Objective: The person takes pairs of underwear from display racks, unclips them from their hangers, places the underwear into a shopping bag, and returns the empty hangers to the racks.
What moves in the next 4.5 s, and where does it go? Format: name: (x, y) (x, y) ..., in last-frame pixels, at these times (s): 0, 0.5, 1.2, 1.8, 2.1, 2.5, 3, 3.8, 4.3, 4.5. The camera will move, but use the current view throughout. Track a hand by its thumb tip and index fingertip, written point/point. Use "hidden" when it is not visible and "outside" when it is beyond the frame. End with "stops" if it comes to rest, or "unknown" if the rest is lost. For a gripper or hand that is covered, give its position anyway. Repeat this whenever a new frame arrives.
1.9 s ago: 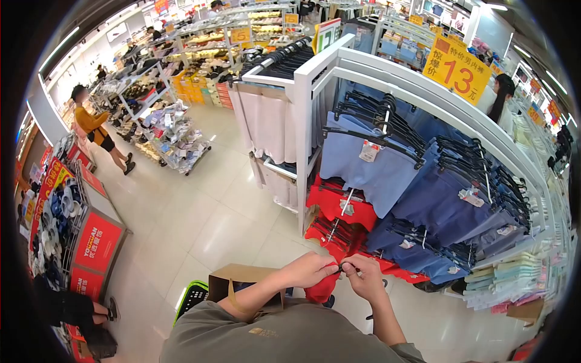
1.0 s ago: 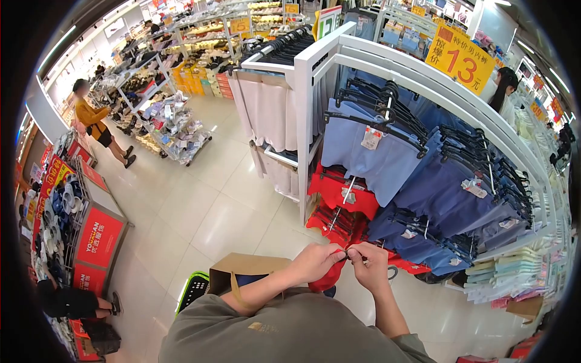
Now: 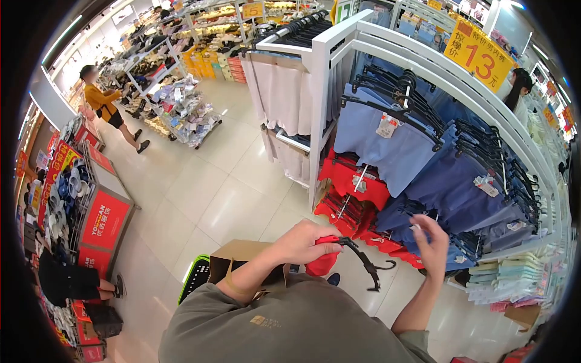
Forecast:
red underwear: (322, 259) (320, 249) (339, 228) (345, 238) (356, 244) (375, 270) (379, 268) (376, 265) stops
black clip hanger: (366, 261) (371, 258) (355, 215) (358, 208) (351, 229) (363, 249) (341, 249) (335, 245) (333, 243) (331, 241)
brown paper shopping bag: (243, 263) (248, 267) (268, 268) (278, 267) (279, 267) (279, 256) (287, 253) (280, 252) stops
left hand: (338, 248)/(342, 242) (329, 226)/(334, 225) (300, 192)/(304, 198) (294, 192)/(298, 194) (312, 213)/(311, 194) (371, 254)/(373, 247) stops
right hand: (415, 231)/(417, 217) (333, 253)/(328, 226) (383, 259)/(387, 249) (397, 249)/(396, 249) (381, 254)/(389, 258) (374, 264)/(382, 265) (387, 270)/(388, 269) (383, 262)/(388, 261) stops

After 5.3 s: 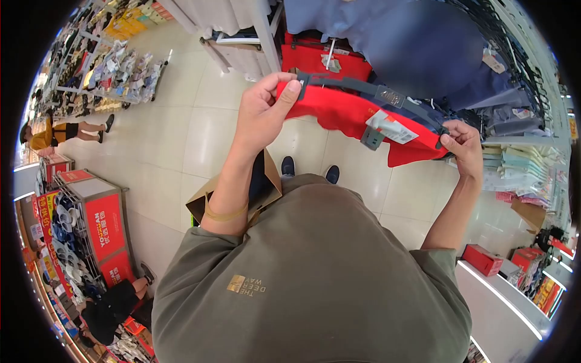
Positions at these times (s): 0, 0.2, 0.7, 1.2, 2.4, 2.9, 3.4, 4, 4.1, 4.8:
red underwear: (359, 118) (357, 131) (343, 148) (336, 143) (349, 166) (356, 117) (327, 67) stops
black clip hanger: (385, 96) (390, 112) (349, 118) (353, 124) (381, 149) (359, 90) (327, 50) stops
brown paper shopping bag: (247, 189) (242, 189) (250, 204) (257, 207) (295, 229) (238, 193) (208, 162) (220, 106) (235, 103) (333, 225)
left hand: (296, 84)/(301, 82) (315, 94)/(315, 97) (319, 124)/(315, 121) (317, 113)/(316, 117) (315, 161)/(314, 155) (252, 124)/(246, 112) (219, 107)/(217, 102) (281, 77)/(283, 71) (294, 77)/(297, 71) (397, 188)/(398, 180)
right hand: (440, 137)/(440, 131) (445, 123)/(455, 105) (327, 112)/(329, 110) (330, 116)/(343, 119) (416, 169)/(415, 152) (385, 106)/(389, 108) (355, 65)/(361, 60) (352, 251)/(352, 250) (347, 237)/(348, 237) (347, 258)/(349, 257)

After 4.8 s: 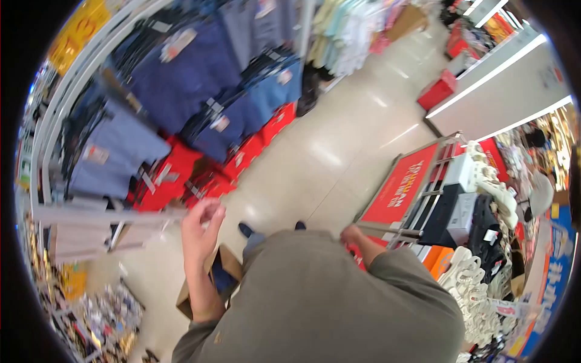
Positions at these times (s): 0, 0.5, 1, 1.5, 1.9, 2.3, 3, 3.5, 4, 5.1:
dark blue underwear: hidden hidden hidden hidden hidden hidden (371, 200) (317, 218) (208, 266) (133, 260)
brown paper shopping bag: (216, 280) (270, 243) (288, 129) (329, 78) (377, 94) (389, 115) (350, 228) (361, 318) (339, 332) (183, 334)
left hand: (220, 210)/(218, 203) (319, 167)/(313, 161) (337, 67)/(333, 66) (412, 58)/(407, 58) (432, 60)/(427, 60) (418, 60)/(413, 60) (345, 125)/(338, 128) (297, 243)/(292, 235) (235, 255)/(210, 253) (120, 265)/(122, 249)
right hand: (344, 243)/(345, 240) (354, 235)/(353, 236) (340, 141)/(330, 145) (310, 119)/(301, 117) (352, 141)/(340, 142) (369, 153)/(358, 155) (368, 199)/(359, 205) (311, 183)/(289, 214) (201, 243)/(190, 256) (169, 270)/(156, 282)

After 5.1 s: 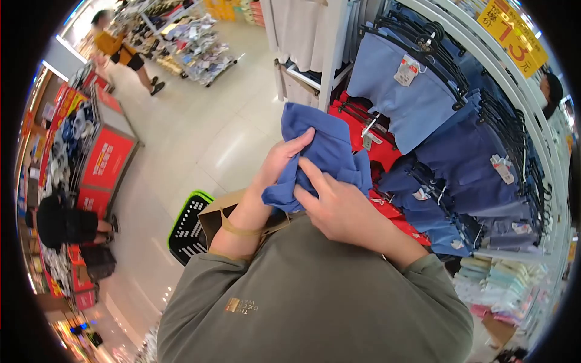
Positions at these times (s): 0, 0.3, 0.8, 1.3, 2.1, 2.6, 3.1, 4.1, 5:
dark blue underwear: (322, 156) (271, 133) (308, 153) (396, 259) (388, 252) (388, 252) (394, 246) (429, 240) (423, 232)
brown paper shopping bag: (231, 221) (207, 173) (237, 177) (308, 250) (345, 255) (323, 250) (307, 235) (326, 232) (296, 229)
left hand: (310, 129)/(330, 134) (272, 95)/(292, 98) (294, 86)/(303, 89) (372, 215)/(375, 188) (396, 233)/(395, 231) (392, 210)/(387, 207) (375, 167)/(373, 176) (404, 125)/(409, 141) (401, 127)/(394, 134)
right hand: (317, 210)/(300, 192) (298, 130)/(309, 83) (334, 181)/(338, 174) (398, 239)/(394, 230) (390, 260)/(390, 252) (400, 266)/(394, 263) (418, 279)/(418, 268) (466, 289)/(467, 280) (484, 271)/(485, 275)

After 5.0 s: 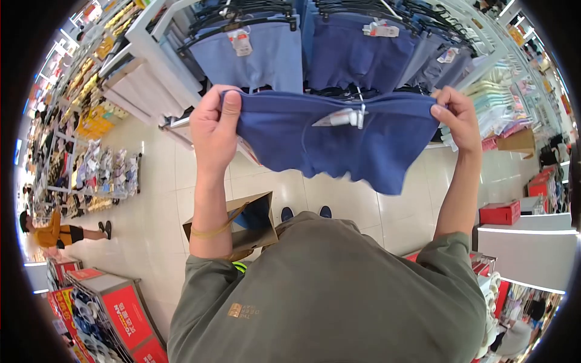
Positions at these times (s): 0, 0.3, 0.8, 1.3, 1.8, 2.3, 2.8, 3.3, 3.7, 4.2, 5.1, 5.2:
dark blue underwear: (336, 134) (333, 149) (339, 204) (381, 201) (393, 203) (374, 211) (301, 196) (224, 193) (208, 203) (218, 177) (315, 191) (331, 194)
brown paper shopping bag: (241, 225) (252, 228) (265, 250) (314, 233) (326, 240) (300, 252) (255, 271) (192, 265) (175, 267) (189, 246) (276, 239) (293, 238)
left hand: (233, 89)/(241, 98) (302, 158)/(295, 157) (343, 207)/(333, 199) (383, 214)/(375, 207) (394, 215)/(389, 209) (377, 218)/(371, 213) (285, 180)/(280, 178) (192, 171)/(197, 154) (198, 196)/(200, 176) (201, 160)/(208, 157) (289, 189)/(284, 180) (305, 196)/(297, 187)
right hand: (433, 109)/(439, 112) (379, 145)/(382, 121) (335, 214)/(335, 206) (369, 220)/(372, 215) (382, 221)/(385, 215) (367, 226)/(370, 220) (323, 207)/(321, 196) (246, 178)/(250, 173) (206, 184)/(211, 176) (247, 192)/(239, 146) (350, 199)/(342, 195) (368, 201)/(359, 198)

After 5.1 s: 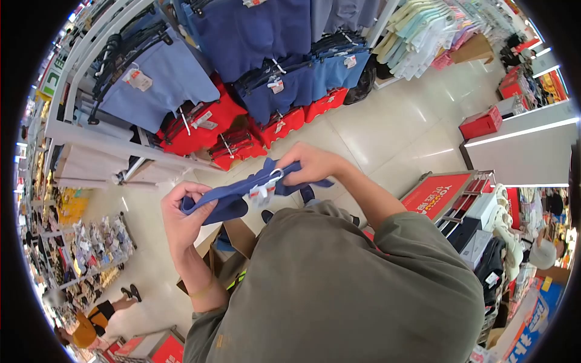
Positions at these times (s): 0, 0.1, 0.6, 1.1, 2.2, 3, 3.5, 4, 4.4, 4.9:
dark blue underwear: (247, 189) (262, 186) (296, 164) (298, 80) (389, 48) (358, 186) (330, 271) (255, 248) (202, 212) (149, 226)
black clip hanger: hidden hidden hidden hidden outside (363, 130) (332, 255) (259, 223) (215, 192) (149, 210)
brown paper shopping bag: (225, 252) (237, 247) (282, 190) (228, 109) (413, 77) (392, 237) (363, 312) (302, 313) (235, 282) (157, 278)
left hand: (217, 200)/(209, 193) (232, 201)/(220, 196) (283, 176)/(265, 167) (292, 96)/(287, 88) (384, 48)/(379, 50) (347, 182)/(339, 182) (295, 277)/(302, 270) (220, 266)/(244, 265) (165, 228)/(190, 227) (140, 220)/(142, 221)
right hand: (290, 179)/(280, 178) (311, 173)/(300, 174) (337, 148)/(324, 148) (330, 106)/(320, 100) outside (363, 128)/(351, 126) (331, 256)/(316, 252) (259, 241)/(235, 238) (215, 195)/(187, 201) (157, 218)/(142, 214)

